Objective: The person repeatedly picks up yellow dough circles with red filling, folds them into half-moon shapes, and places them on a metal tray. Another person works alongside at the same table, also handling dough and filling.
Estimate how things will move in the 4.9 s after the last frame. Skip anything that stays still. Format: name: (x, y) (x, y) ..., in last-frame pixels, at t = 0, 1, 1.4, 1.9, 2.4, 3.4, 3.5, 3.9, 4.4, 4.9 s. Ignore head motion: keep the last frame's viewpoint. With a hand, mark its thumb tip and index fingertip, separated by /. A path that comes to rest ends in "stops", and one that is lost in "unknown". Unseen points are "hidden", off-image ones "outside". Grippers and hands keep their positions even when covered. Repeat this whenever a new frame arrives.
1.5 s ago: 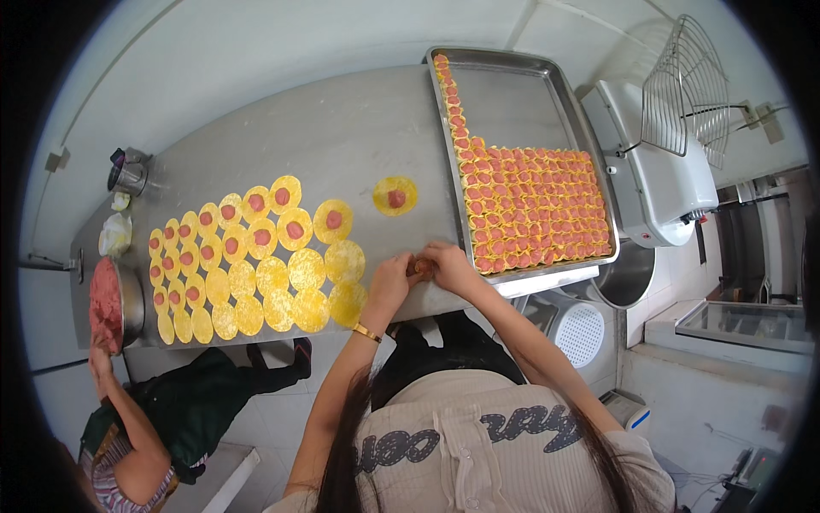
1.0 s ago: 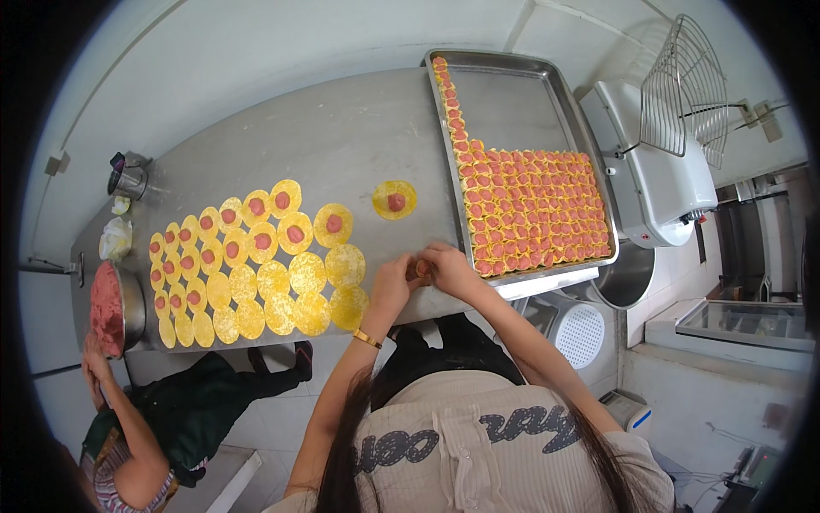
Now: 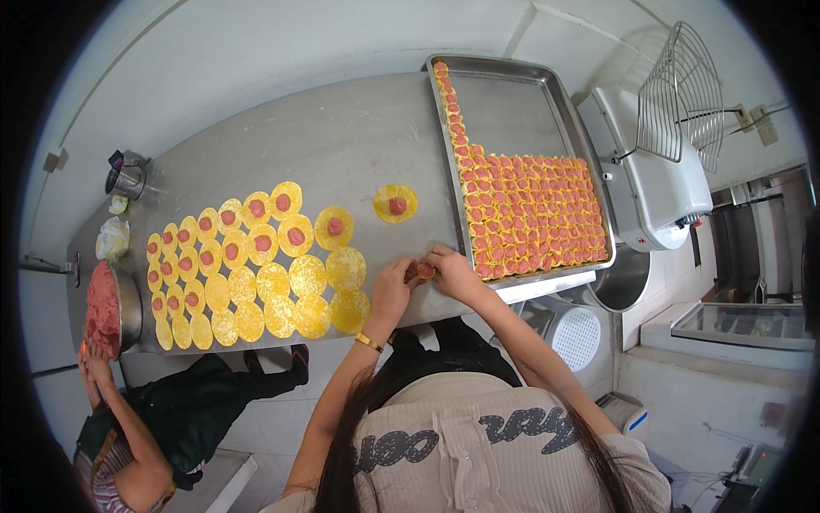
yellow dough circle with red filling: (424, 271) (484, 147) stops
yellow dough circle with red filling: (396, 204) (393, 207) (392, 220) (395, 220) (408, 229) (411, 274) (410, 272) (409, 262) (411, 261) (419, 281)
left hand: (418, 278)/(413, 264) (386, 230)/(379, 232) (385, 241)/(379, 241) (381, 232)/(379, 230) (388, 236)/(390, 226) (395, 280)/(396, 272) (398, 279)/(397, 267) (400, 269)/(397, 262) (406, 277)/(398, 268) (417, 292)/(408, 285)
right hand: (438, 272)/(421, 259) (484, 160)/(473, 149) (483, 163)/(477, 159) (496, 146)/(480, 139) (452, 179)/(445, 173) (429, 272)/(423, 262) (430, 274)/(423, 263) (424, 267)/(419, 258) (427, 268)/(426, 257) (432, 281)/(424, 269)

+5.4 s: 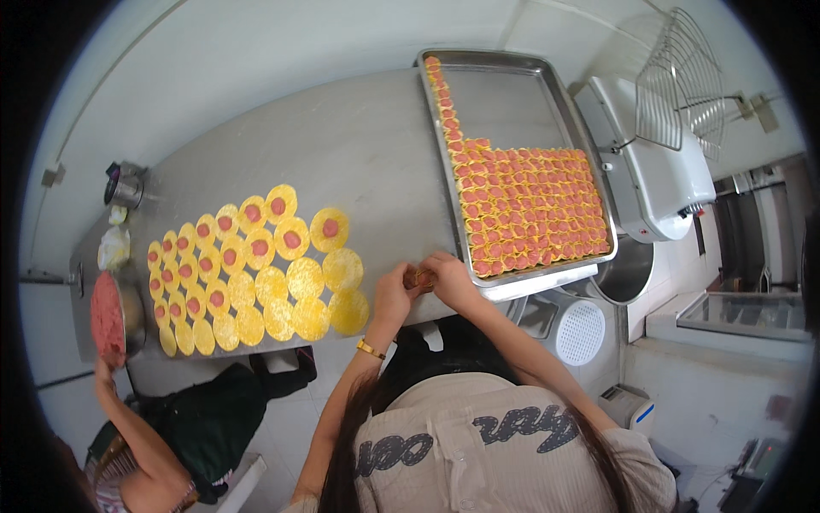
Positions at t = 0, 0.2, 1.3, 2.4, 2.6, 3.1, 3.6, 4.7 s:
yellow dough circle with red filling: (419, 277) (420, 278) (425, 276) (434, 271) (442, 261) (506, 130) (495, 141) (495, 143)
left hand: (426, 287)/(413, 273) (419, 288)/(412, 278) (425, 284)/(419, 274) (419, 259)/(430, 253) (422, 254)/(434, 248) (385, 252)/(402, 245) (380, 277)/(395, 269) (374, 304)/(392, 296)
right hand: (430, 280)/(423, 270) (428, 281)/(426, 270) (432, 275)/(429, 268) (436, 276)/(425, 261) (442, 269)/(431, 254) (496, 141)/(490, 131) (496, 150)/(480, 149) (502, 152)/(472, 145)

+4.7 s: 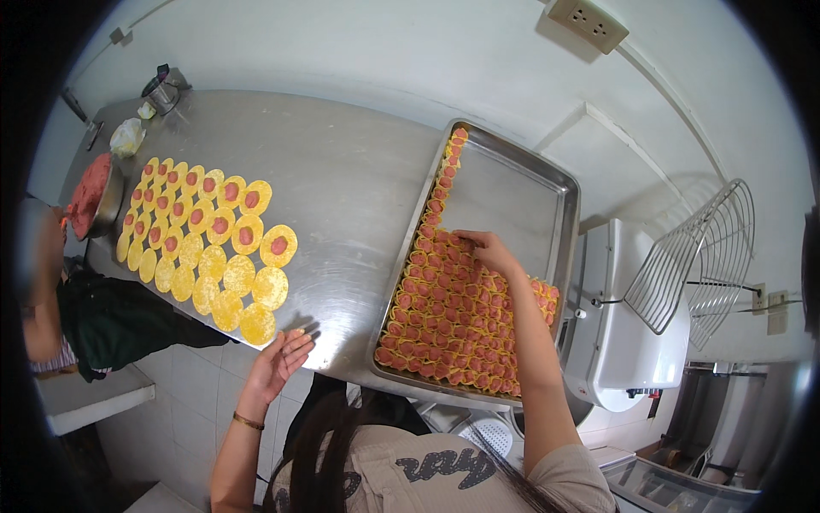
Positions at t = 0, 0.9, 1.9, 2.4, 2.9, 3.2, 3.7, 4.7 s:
yellow dough circle with red filling: (255, 198) (255, 198) (341, 300) (344, 297) (336, 299) (331, 294) (335, 309) (333, 324)
left hand: (280, 332)/(301, 333) (221, 335)/(241, 328) (325, 297)/(325, 289) (329, 293)/(332, 285) (327, 296)/(331, 289) (322, 295)/(322, 291) (327, 314)/(329, 303) (337, 335)/(333, 321)
right hand: (479, 255)/(456, 234) (291, 202)/(299, 193) (352, 312)/(359, 310) (355, 309)/(362, 299) (346, 308)/(350, 300) (345, 306)/(349, 297) (342, 318)/(345, 304) (344, 334)/(339, 323)

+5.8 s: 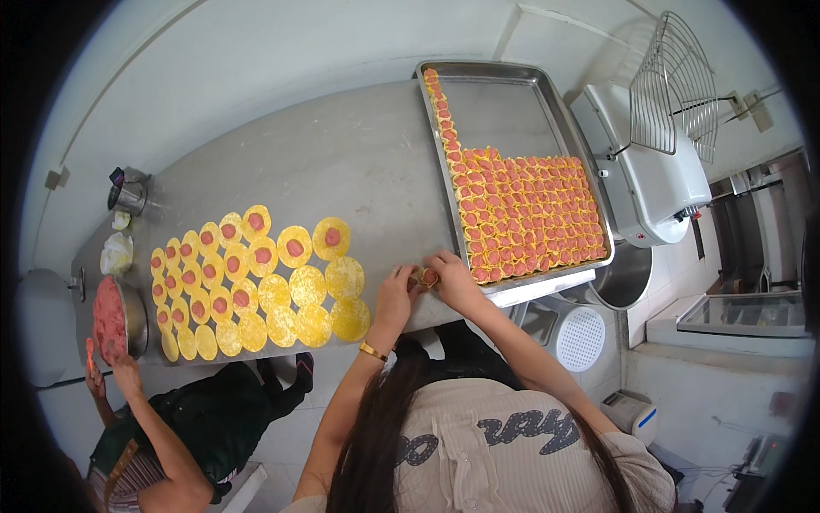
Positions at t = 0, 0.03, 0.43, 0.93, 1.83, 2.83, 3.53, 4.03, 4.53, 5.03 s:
yellow dough circle with red filling: (425, 277) (426, 277) (425, 271) (415, 271) (505, 144) stops
yellow dough circle with red filling: (256, 222) (256, 222) (256, 222) (256, 222) (256, 222) (256, 222) (255, 218) (387, 202) (406, 251) (407, 251)
left hand: (424, 285)/(417, 272) (423, 285)/(417, 273) (419, 279)/(414, 272) (403, 262)/(417, 259) (373, 283)/(392, 275) (382, 286)/(403, 277) (323, 368)/(332, 356) (385, 297)/(384, 292) (394, 260)/(385, 259) (396, 256)/(396, 247)
right hand: (437, 275)/(430, 267) (438, 276)/(431, 269) (435, 272)/(430, 269) (424, 276)/(410, 257) (501, 151)/(491, 142) (497, 134)/(485, 124) (278, 217)/(271, 198) (410, 209)/(416, 184) (426, 253)/(431, 244) (422, 252)/(420, 239)

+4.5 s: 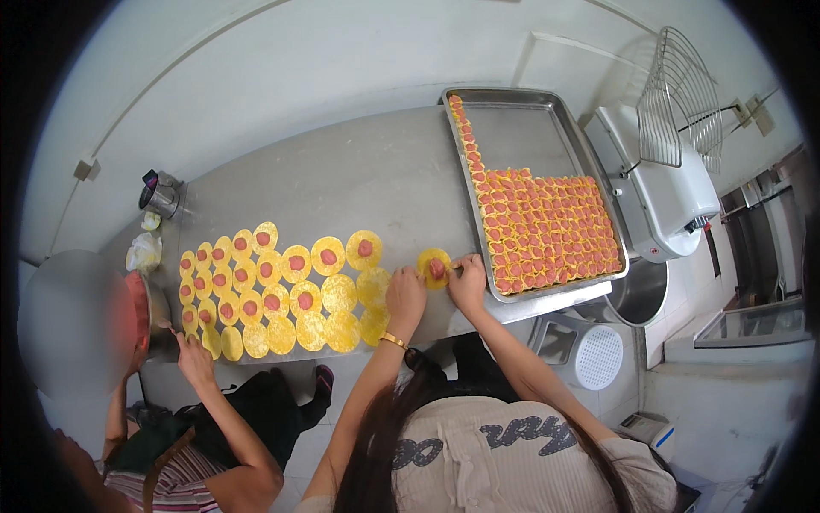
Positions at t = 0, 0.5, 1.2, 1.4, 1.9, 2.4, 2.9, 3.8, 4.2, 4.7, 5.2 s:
yellow dough circle with red filling: (434, 267) (435, 267) (433, 261) (436, 267) (442, 292) (447, 295) (446, 293) (449, 287) stops
left hand: (422, 277)/(413, 276) (423, 274)/(423, 266) (432, 271)/(425, 268) (435, 279)/(427, 271) (442, 303)/(434, 293) (451, 307)/(439, 293) (450, 305)/(441, 292) (446, 300)/(440, 288) (450, 296)/(439, 284) (448, 297)/(438, 285) (429, 279)/(441, 281)
right hand: (452, 272)/(457, 263) (448, 270)/(446, 258) (445, 269)/(443, 257) (451, 274)/(448, 259) (454, 292)/(445, 280) (454, 298)/(449, 289) (457, 300)/(449, 290) (463, 291)/(453, 279) (462, 287)/(452, 278) (457, 288)/(448, 278) (449, 292)/(437, 276)

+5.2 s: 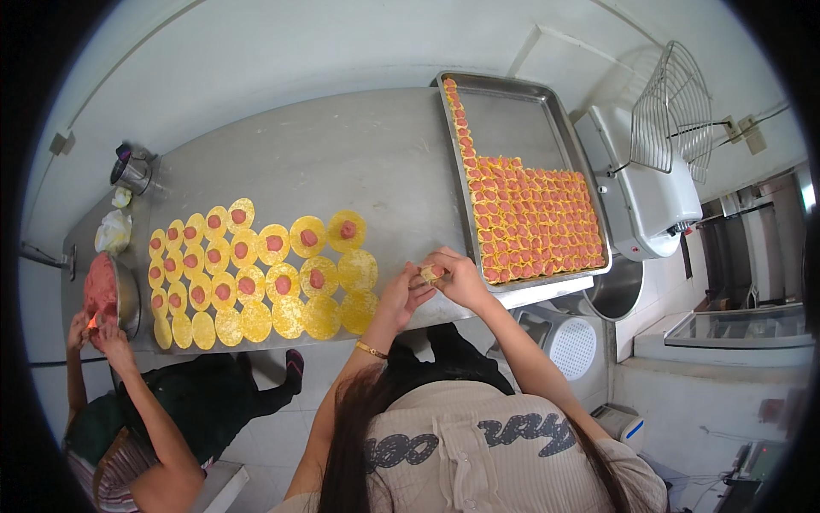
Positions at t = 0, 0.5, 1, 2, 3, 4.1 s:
yellow dough circle with red filling: (432, 273) (429, 276) (447, 254) (516, 162) (520, 164) hidden
left hand: (413, 265)/(425, 267) (417, 264)/(431, 256) (434, 247)/(449, 235) (367, 338)/(376, 318) (372, 340)/(383, 317) (305, 360)/(318, 341)
right hand: (434, 278)/(424, 261) (432, 284)/(425, 261) (449, 262)/(444, 239) (518, 166)/(507, 160) (521, 164)/(504, 161) (297, 182)/(279, 178)

